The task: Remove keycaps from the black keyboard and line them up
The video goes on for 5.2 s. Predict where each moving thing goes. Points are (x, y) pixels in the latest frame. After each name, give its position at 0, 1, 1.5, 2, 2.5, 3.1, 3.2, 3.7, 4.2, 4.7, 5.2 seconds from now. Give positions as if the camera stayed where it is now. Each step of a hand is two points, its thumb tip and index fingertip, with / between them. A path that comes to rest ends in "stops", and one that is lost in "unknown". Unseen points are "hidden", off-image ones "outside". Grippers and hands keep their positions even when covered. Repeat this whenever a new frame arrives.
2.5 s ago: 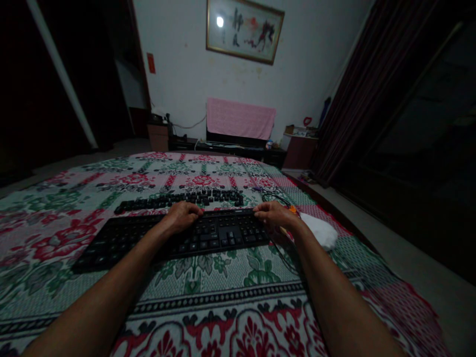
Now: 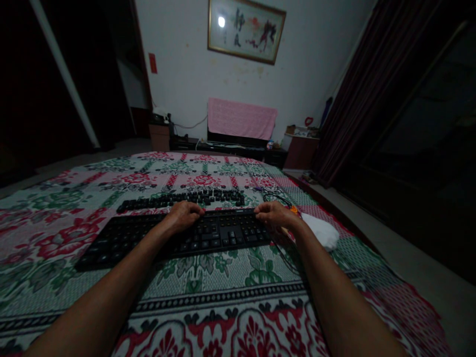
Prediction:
right hand: (259, 218)/(256, 215) (259, 217)/(256, 216) (259, 217)/(256, 216) (259, 216)/(256, 216) (259, 216)/(255, 216) (259, 216)/(255, 216) (259, 216)/(255, 216) (259, 216)/(255, 216) (259, 216)/(255, 216) (249, 222)/(245, 224) (246, 223)/(244, 227)

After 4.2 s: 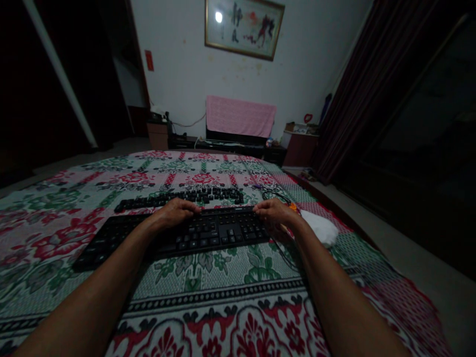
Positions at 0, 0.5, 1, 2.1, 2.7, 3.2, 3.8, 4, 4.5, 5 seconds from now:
black keycap: hidden hidden hidden (242, 221) (240, 199) (236, 202) (241, 201) stops
left hand: (193, 216)/(200, 214) (194, 216)/(200, 215) (196, 215)/(201, 214) (197, 215)/(200, 214) (195, 215)/(200, 214) (195, 214)/(200, 214) (196, 212)/(201, 212) (206, 215)/(213, 214) (210, 221)/(217, 222) (211, 222)/(218, 222)
right hand: (258, 214)/(254, 213) (248, 220)/(244, 222) (245, 221)/(243, 225) (245, 223)/(241, 224) (242, 201)/(239, 200) (241, 203)/(237, 202) (247, 212)/(245, 209) (253, 223)/(249, 220) stops

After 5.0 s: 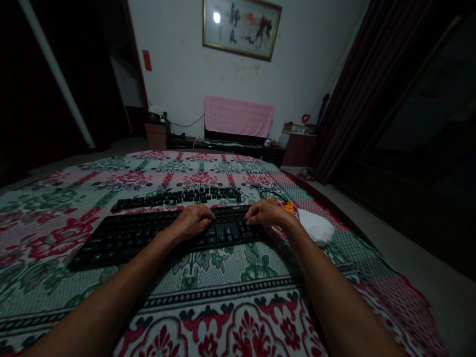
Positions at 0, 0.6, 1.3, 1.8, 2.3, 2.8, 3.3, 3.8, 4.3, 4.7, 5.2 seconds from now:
black keycap: hidden (245, 221) (245, 207) (236, 200) hidden hidden hidden hidden hidden hidden hidden
right hand: (250, 224)/(247, 221) (251, 223)/(245, 223) (248, 207)/(244, 209) (238, 198)/(241, 199) (241, 195)/(244, 195) (252, 217)/(253, 219) (252, 219)/(253, 221) (249, 220)/(253, 222) (254, 220)/(253, 221) stops

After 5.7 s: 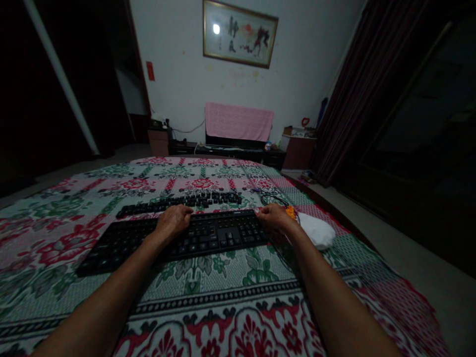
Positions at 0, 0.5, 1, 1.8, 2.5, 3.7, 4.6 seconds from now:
right hand: (259, 215)/(261, 222) (258, 218)/(264, 225) (259, 218)/(264, 225) (254, 217)/(258, 225) (253, 217)/(258, 224) (245, 207)/(244, 201) (259, 228)/(249, 218)

